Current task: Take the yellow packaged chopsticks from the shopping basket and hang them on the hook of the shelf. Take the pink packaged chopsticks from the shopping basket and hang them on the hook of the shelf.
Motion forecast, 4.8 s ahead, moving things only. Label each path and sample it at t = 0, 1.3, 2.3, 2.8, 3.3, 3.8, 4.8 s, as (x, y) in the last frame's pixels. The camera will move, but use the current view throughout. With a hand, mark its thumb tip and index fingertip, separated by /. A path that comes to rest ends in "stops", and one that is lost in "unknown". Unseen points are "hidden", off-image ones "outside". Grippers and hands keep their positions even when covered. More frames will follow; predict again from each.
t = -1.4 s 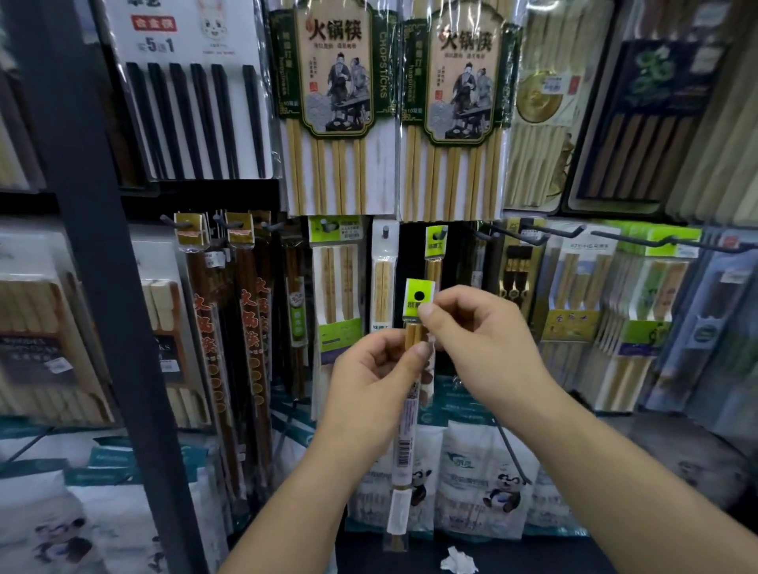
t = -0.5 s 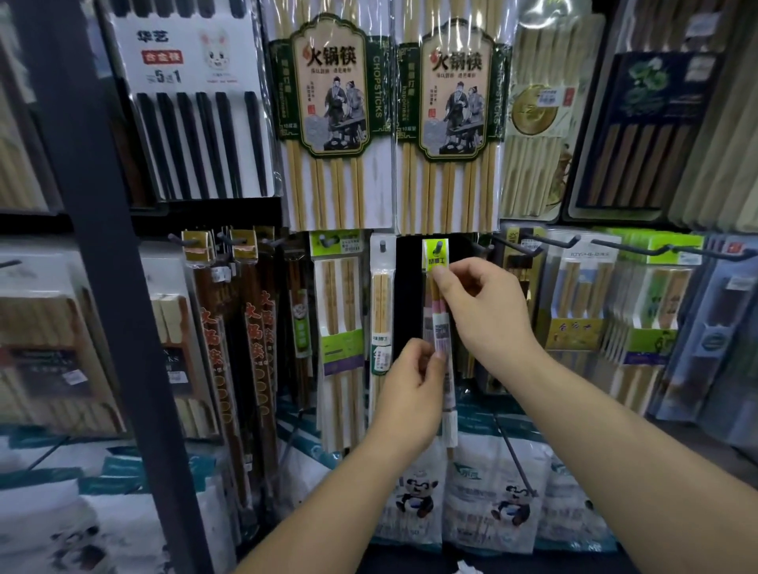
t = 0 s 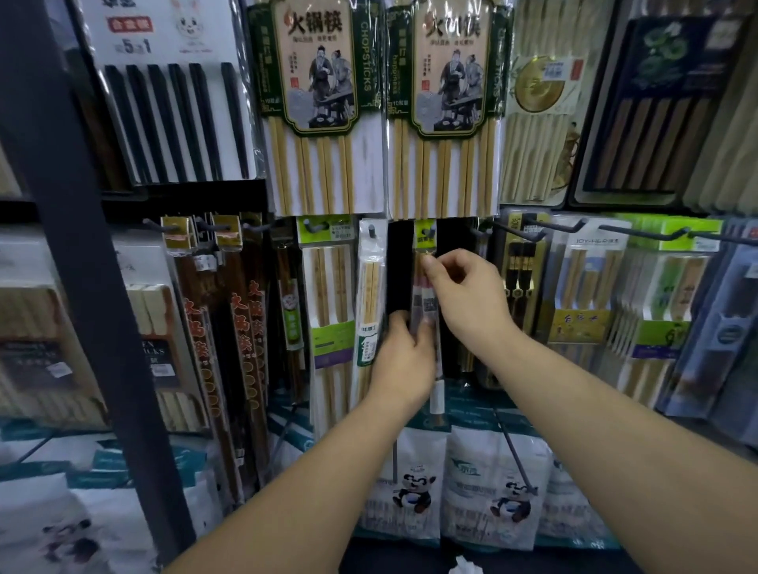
left hand: (424, 310)/(420, 312) outside outside outside outside outside outside
right hand: (427, 254)/(426, 272) outside outside outside outside outside outside

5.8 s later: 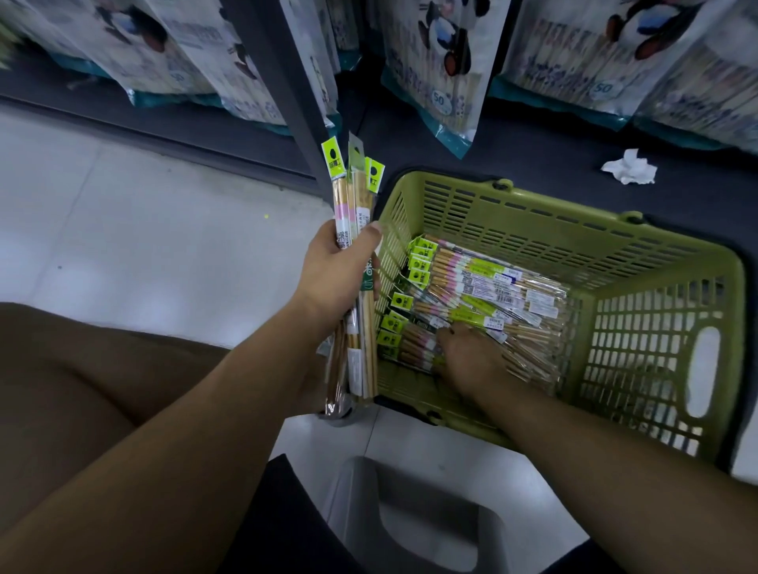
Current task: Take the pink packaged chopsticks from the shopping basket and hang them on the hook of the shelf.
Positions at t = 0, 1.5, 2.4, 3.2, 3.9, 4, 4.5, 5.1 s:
bunch of chopstick packs with lime tags: (354, 282) (522, 232) hidden hidden hidden hidden hidden hidden
white chopstick pack with dark green label: (365, 272) (514, 240) hidden hidden hidden hidden hidden hidden
left hand: (373, 223)/(370, 231) (571, 130)/(536, 126) unknown
right hand: (440, 363)/(441, 337) (532, 201)/(535, 201) unknown

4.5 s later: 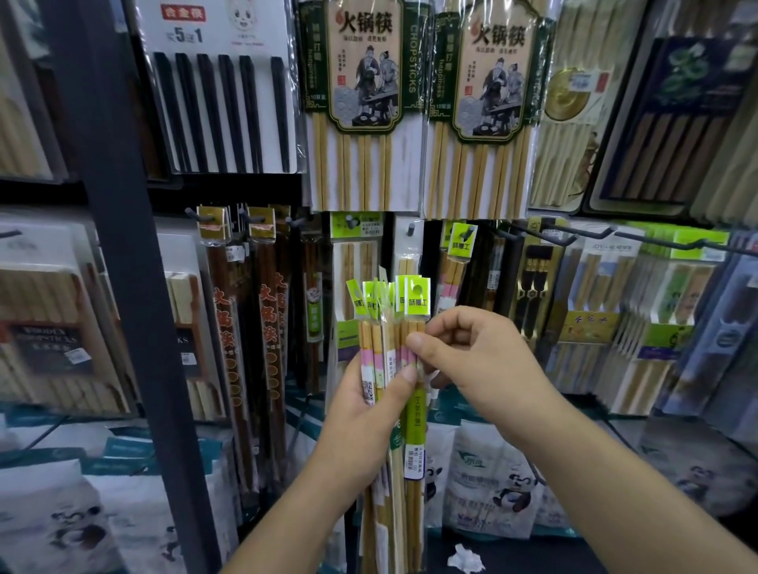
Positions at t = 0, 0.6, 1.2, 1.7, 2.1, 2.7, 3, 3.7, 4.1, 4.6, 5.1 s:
bunch of chopstick packs with lime tags: (391, 426) (381, 423) (380, 423) (383, 425) (377, 424) (370, 418) (374, 421) (367, 417) stops
pink-banded chopstick pack with lime tag: (416, 420) (466, 356) (463, 352) (447, 328) (447, 328) hidden hidden hidden hidden hidden hidden
pink-banded chopstick pack with lime tag: hidden hidden hidden (404, 409) (414, 394) (460, 368) (447, 326) (440, 338) (440, 338) (440, 338) hidden
pink-banded chopstick pack with lime tag: hidden hidden hidden hidden hidden hidden hidden (426, 358) (456, 369) (456, 364) (451, 345)
white chopstick pack with dark green label: (394, 431) (387, 426) (386, 426) (390, 427) (388, 426) (380, 421) (382, 423) (376, 413) (381, 418) (382, 418) (392, 417)
left hand: (414, 365)/(410, 339) (400, 361)/(402, 356) (401, 361)/(402, 355) (411, 366)/(413, 350) (404, 361)/(402, 338) (391, 360)/(394, 353) (393, 362)/(395, 353) (383, 356)/(388, 365) (392, 362)/(393, 363) (395, 362)/(396, 361) (418, 376)/(401, 340)
right hand: (408, 337)/(419, 339) (466, 251)/(467, 263) (460, 271)/(462, 289) (408, 322)/(411, 328) (423, 316)/(426, 319) (467, 261)/(457, 268) (460, 273)/(459, 285) (449, 271)/(440, 285) (466, 257)/(456, 280) (461, 266)/(453, 289) (383, 322)/(394, 325)

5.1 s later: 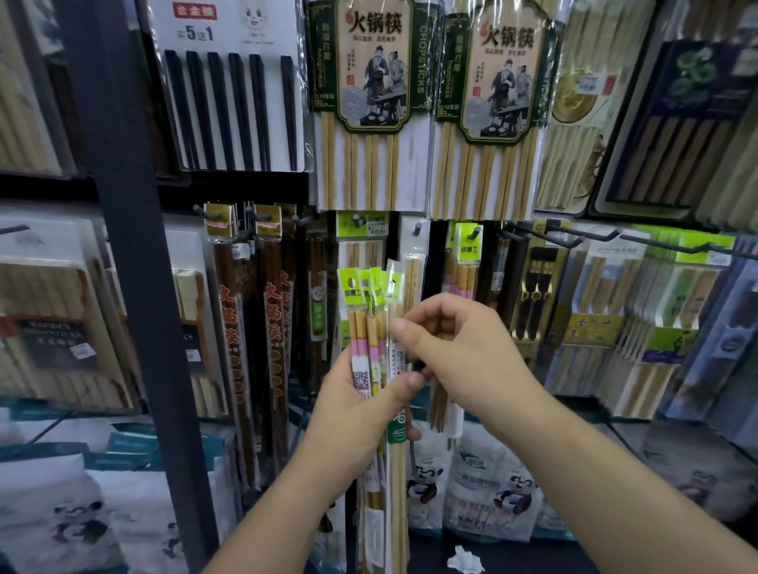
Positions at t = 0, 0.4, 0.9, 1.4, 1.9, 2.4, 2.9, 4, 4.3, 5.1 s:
bunch of chopstick packs with lime tags: (372, 420) (360, 411) (339, 411) (355, 414) (357, 411) (362, 413) stops
white chopstick pack with dark green label: (397, 417) (402, 385) (407, 362) (404, 336) stops
pink-banded chopstick pack with lime tag: hidden hidden hidden (365, 408) (423, 354) (465, 375) (459, 336) hidden hidden hidden
pink-banded chopstick pack with lime tag: hidden hidden hidden hidden hidden hidden (371, 409) (465, 371) (454, 362) (453, 356)
left hand: (423, 375)/(407, 339) (393, 349)/(385, 334) (359, 350)/(363, 352) (377, 358)/(386, 360) (370, 350)/(385, 356) (376, 358)/(397, 368) (379, 361)/(386, 352) (395, 356)/(392, 365) (383, 358)/(380, 363) (383, 349)/(394, 354)
right hand: (389, 321)/(400, 325) (404, 290)/(409, 294) (407, 267)/(412, 278) (388, 302)/(396, 319) (453, 262)/(444, 278) (468, 254)/(452, 271) (465, 275)/(467, 291) (481, 251)/(469, 267) (480, 256)/(467, 283) (442, 284)/(440, 291)

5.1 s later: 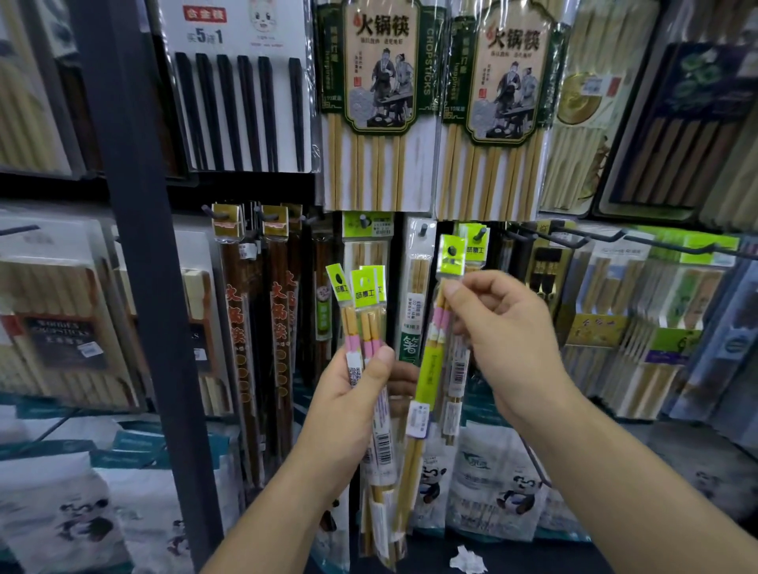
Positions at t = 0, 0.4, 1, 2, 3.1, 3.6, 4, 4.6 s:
pink-banded chopstick pack with lime tag: (426, 385) (467, 374) (460, 328) (449, 342) hidden hidden hidden hidden
pink-banded chopstick pack with lime tag: hidden hidden (387, 401) (470, 375) (455, 341) (455, 341) (455, 341) hidden
pink-banded chopstick pack with lime tag: hidden hidden hidden (385, 419) (470, 373) (470, 376) (481, 341) hidden
pink-banded chopstick pack with lime tag: hidden hidden hidden hidden (369, 421) (373, 420) (395, 409) (464, 347)
left hand: (390, 348)/(400, 353) (394, 351)/(404, 359) (395, 353)/(405, 350) (401, 356)/(422, 346) (403, 359)/(404, 377) (373, 356)/(386, 376) (404, 357)/(412, 372) (464, 321)/(471, 317)
right hand: (447, 283)/(446, 290) (485, 260)/(475, 267) (474, 279)/(483, 293) (480, 253)/(466, 276) (475, 261)/(468, 270) (481, 261)/(470, 274) (483, 275)/(483, 291) (479, 266)/(473, 278)

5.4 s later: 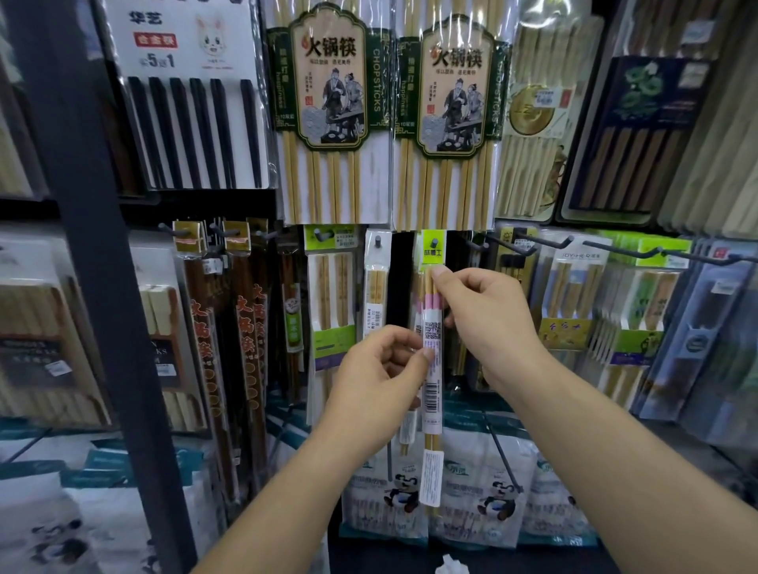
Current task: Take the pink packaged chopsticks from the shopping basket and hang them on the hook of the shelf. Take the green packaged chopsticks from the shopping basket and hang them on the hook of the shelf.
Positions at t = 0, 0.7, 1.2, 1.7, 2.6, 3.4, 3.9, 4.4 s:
pink-banded chopstick pack with lime tag: (432, 373) (428, 343) (422, 326) (420, 314) hidden hidden hidden hidden
left hand: (428, 349)/(429, 349) (430, 304)/(405, 281) (427, 275)/(410, 260) (435, 299)/(396, 282) outside outside outside outside
right hand: (438, 262)/(431, 299) (431, 318)/(435, 286) (417, 332)/(427, 291) (425, 345)/(432, 311) outside outside outside outside

